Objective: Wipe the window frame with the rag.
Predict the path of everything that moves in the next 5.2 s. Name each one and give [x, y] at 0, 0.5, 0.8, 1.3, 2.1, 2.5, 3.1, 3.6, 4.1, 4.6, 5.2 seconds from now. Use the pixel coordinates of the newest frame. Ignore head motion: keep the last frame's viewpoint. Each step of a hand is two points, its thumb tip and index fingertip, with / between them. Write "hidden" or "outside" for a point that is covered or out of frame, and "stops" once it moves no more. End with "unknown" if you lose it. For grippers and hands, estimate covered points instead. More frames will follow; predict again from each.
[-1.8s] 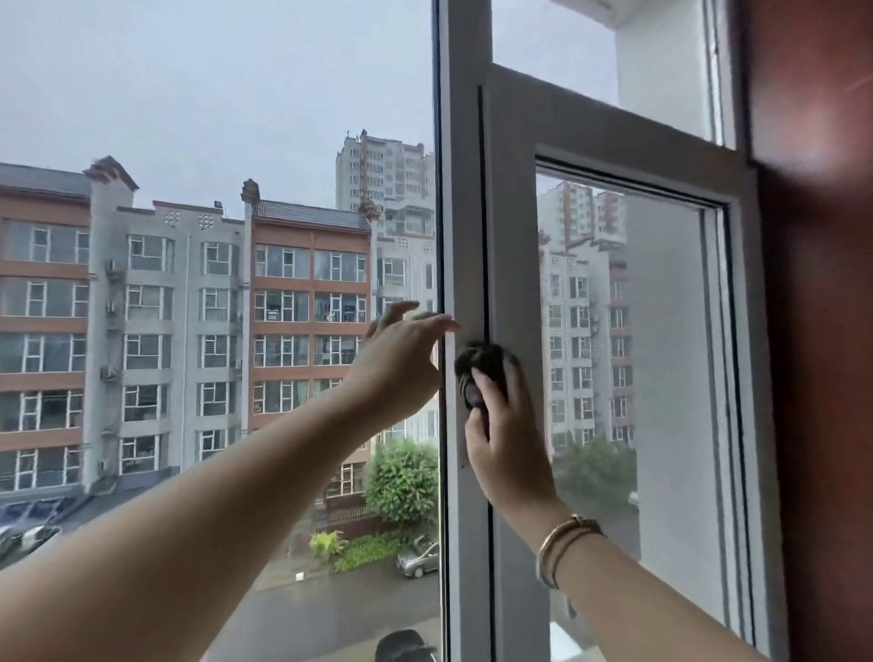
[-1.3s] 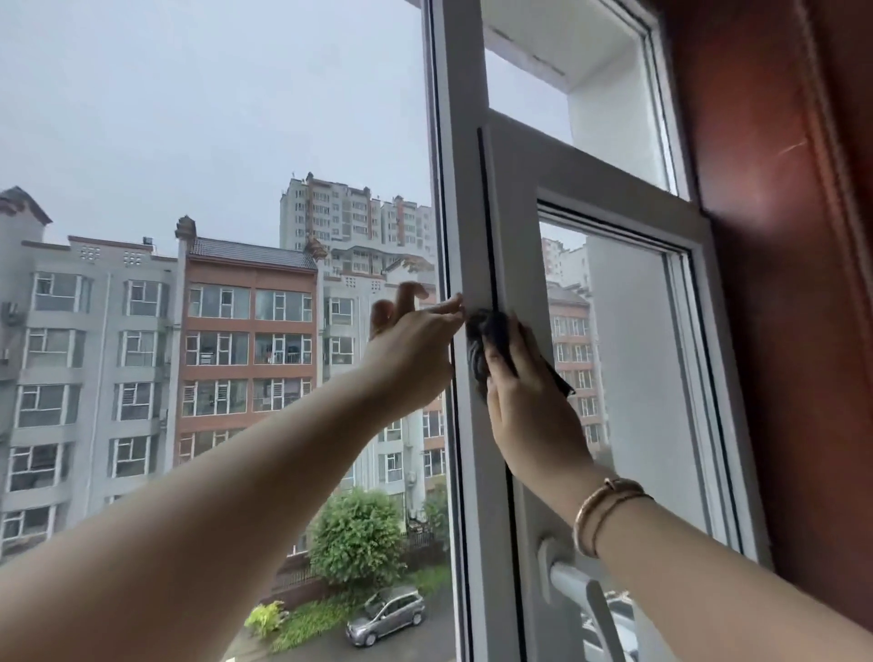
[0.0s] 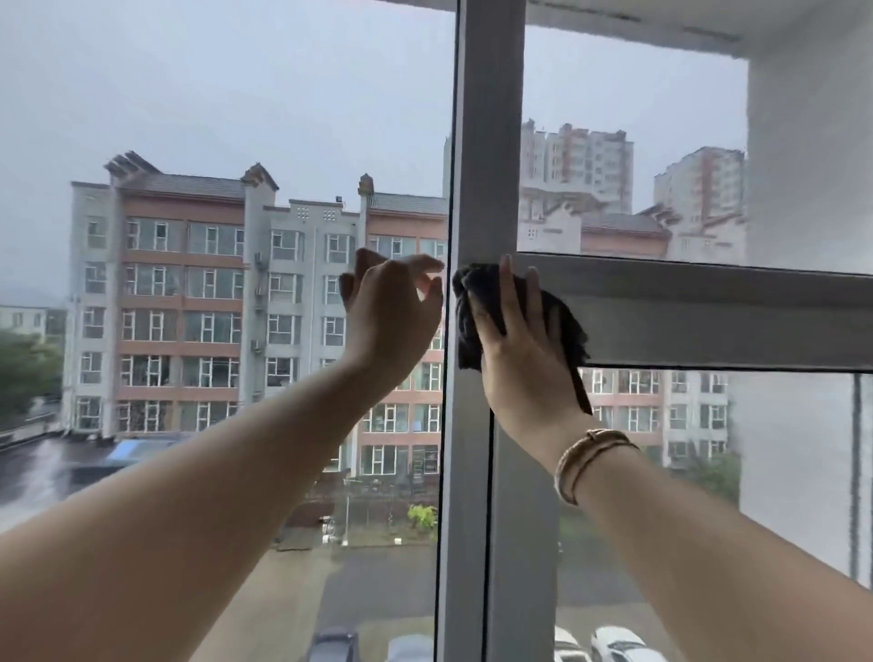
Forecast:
black cleaning rag: [491, 307] [485, 411] [488, 282] [500, 292] [510, 295] [576, 301] [643, 312] [570, 304] [770, 315] [623, 325] [705, 325]
left hand: [432, 268]/[439, 247] [399, 285]/[421, 276] [382, 245]/[405, 234] [481, 260]/[492, 254] [479, 280]/[491, 284] [508, 277]/[511, 288] [504, 277]/[500, 292] [554, 271]/[552, 280] [624, 286]/[626, 294] [607, 282]/[624, 287] [674, 287]/[678, 290]
right hand: [501, 351]/[476, 284] [488, 465]/[469, 387] [500, 325]/[482, 250] [497, 306]/[506, 275] [516, 302]/[530, 269] [580, 314]/[598, 279] [652, 337]/[671, 273] [574, 330]/[592, 277] [768, 323]/[797, 292] [610, 325]/[635, 283] [698, 335]/[711, 281]

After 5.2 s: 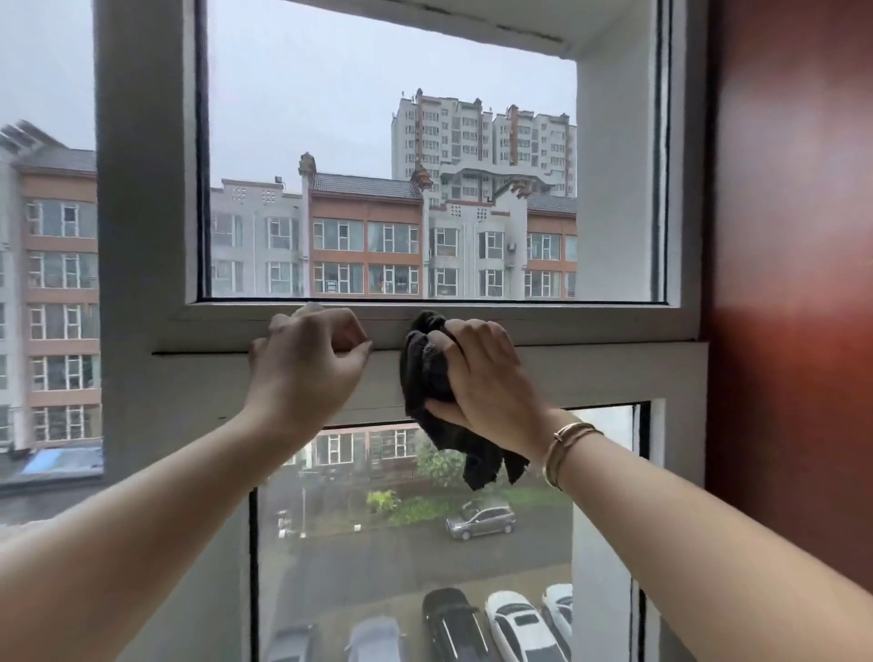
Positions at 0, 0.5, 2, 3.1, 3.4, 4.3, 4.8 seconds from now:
black cleaning rag: [430, 379] [613, 373] [680, 329] [153, 355] [264, 340] [318, 334] [555, 331]
left hand: [375, 345]/[373, 350] [503, 336]/[486, 346] [583, 336]/[566, 336] [118, 337]/[120, 329] [193, 338]/[171, 323] [227, 317]/[236, 308] [451, 314]/[460, 304]
right hand: [421, 391]/[440, 329] [602, 381]/[619, 326] [724, 338]/[704, 329] [175, 346]/[143, 327] [295, 357]/[264, 314] [345, 350]/[330, 303] [578, 352]/[560, 305]

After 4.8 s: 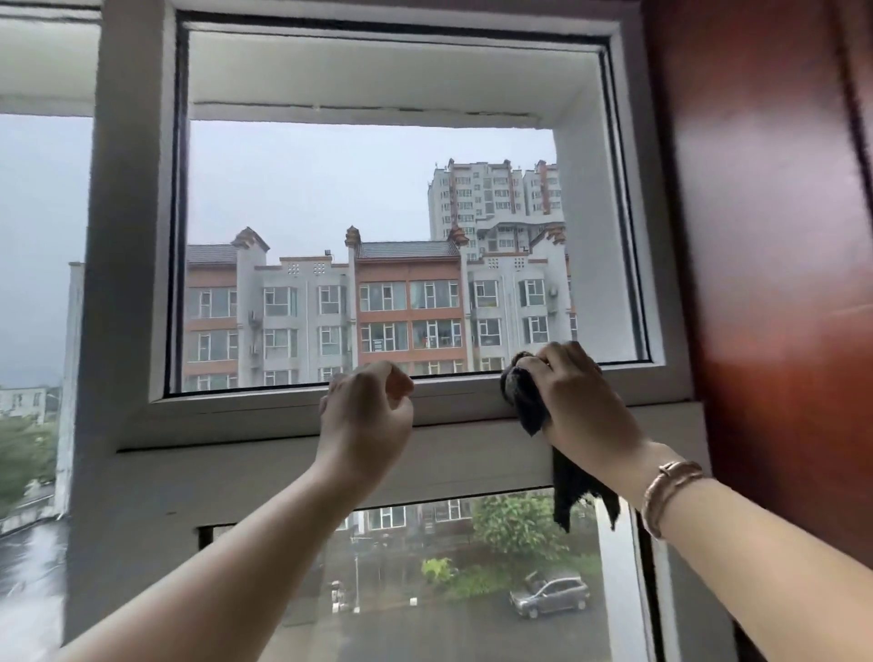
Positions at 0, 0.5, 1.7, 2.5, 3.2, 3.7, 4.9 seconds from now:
black cleaning rag: [528, 400] [653, 382] [651, 299] [640, 167] [621, 105] [611, 37] [194, 13]
left hand: [405, 393]/[415, 382] [542, 373]/[549, 367] [585, 360]/[595, 362] [581, 216]/[588, 210] [553, 155]/[558, 146] [515, 79]/[520, 66] [141, 106]/[128, 40]
right hand: [555, 421]/[530, 372] [706, 389]/[672, 372] [683, 345]/[650, 285] [661, 181]/[650, 152] [625, 130]/[630, 71] [620, 78]/[623, 31] [206, 25]/outside

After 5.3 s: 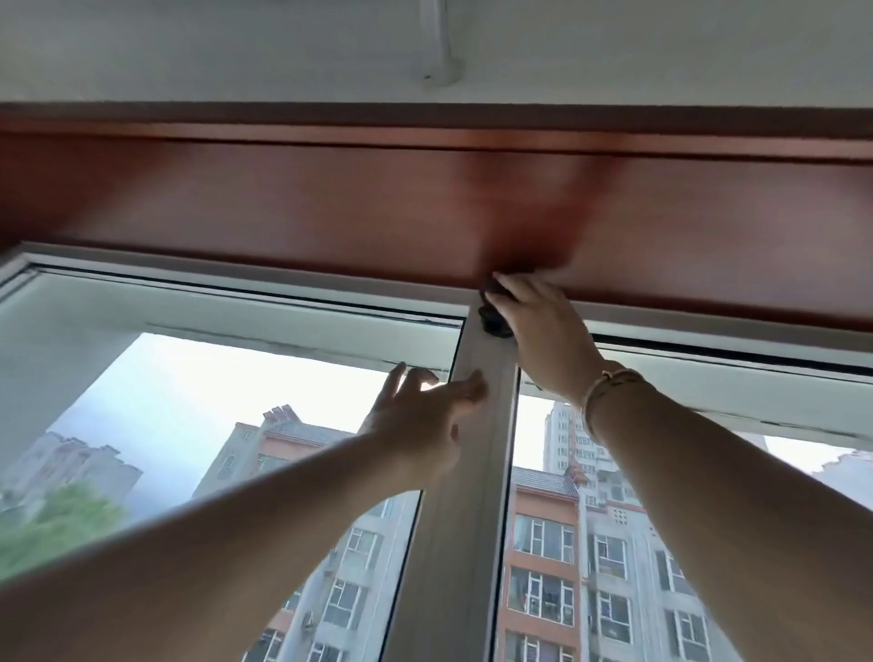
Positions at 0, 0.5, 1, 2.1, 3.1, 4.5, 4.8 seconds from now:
black cleaning rag: [495, 314] [484, 334] [421, 579] outside [417, 515] [448, 293] [437, 296]
left hand: [456, 412]/[493, 359] [431, 411]/[465, 377] [355, 501]/[399, 470] outside/[254, 661] [273, 528]/[320, 504] [337, 307]/[353, 261] [319, 309]/[340, 276]
right hand: [525, 331]/[500, 302] [513, 345]/[469, 308] [465, 575]/[385, 528] outside [445, 538]/[422, 448] [467, 304]/[462, 273] [460, 303]/[453, 289]

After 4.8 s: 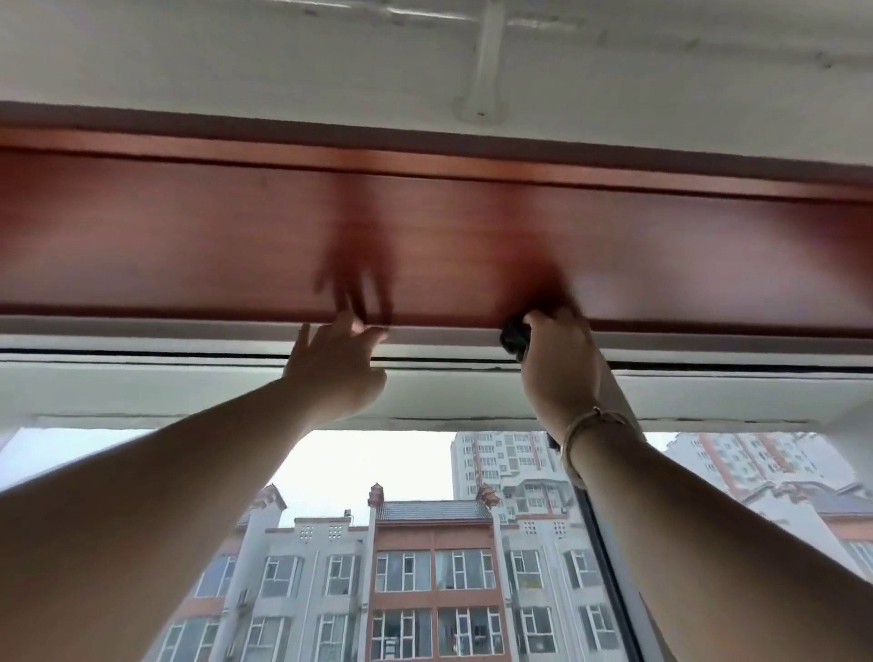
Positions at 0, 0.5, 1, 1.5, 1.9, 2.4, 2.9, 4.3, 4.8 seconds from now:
black cleaning rag: [516, 337] [298, 344] [328, 346] [399, 350] [405, 350] [505, 351] [384, 349] [170, 346] [307, 350]
left hand: [379, 365]/[390, 323] [240, 347]/[253, 303] [33, 375]/[79, 329] [194, 363]/[219, 323] [321, 367]/[336, 320] [311, 369]/[338, 333] [212, 356]/[241, 315] [43, 375]/[115, 320] [42, 384]/[112, 322]
right hand: [549, 343]/[531, 327] [329, 330]/[317, 323] [350, 349]/[346, 345] [422, 344]/[412, 343] [427, 339]/[413, 334] [531, 346]/[519, 345] [405, 344]/[398, 344] [191, 339]/[190, 337] [327, 363]/[316, 357]

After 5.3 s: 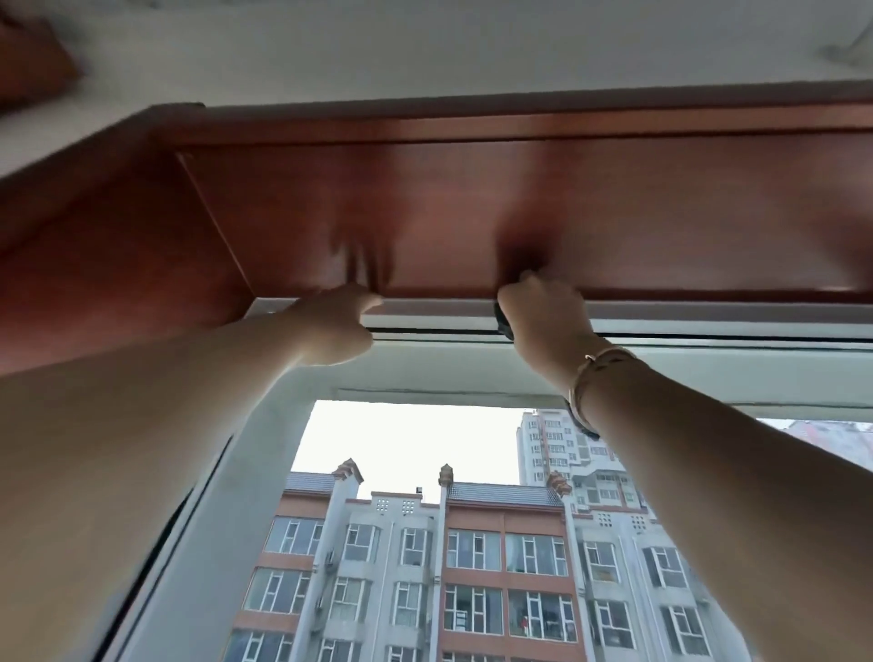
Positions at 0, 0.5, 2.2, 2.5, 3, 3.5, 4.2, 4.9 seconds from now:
black cleaning rag: [505, 321] [378, 316] [314, 405] [305, 424] outside outside hidden outside
left hand: [361, 331]/[382, 295] [314, 334]/[354, 304] [237, 324]/[244, 321] [185, 351]/[229, 310] [19, 439]/[134, 351] [27, 506]/[126, 452] unknown
right hand: [535, 309]/[518, 302] [398, 306]/[388, 303] [288, 342]/[266, 339] [267, 355]/[244, 344] [163, 542]/[124, 539] [90, 644]/[73, 635] unknown

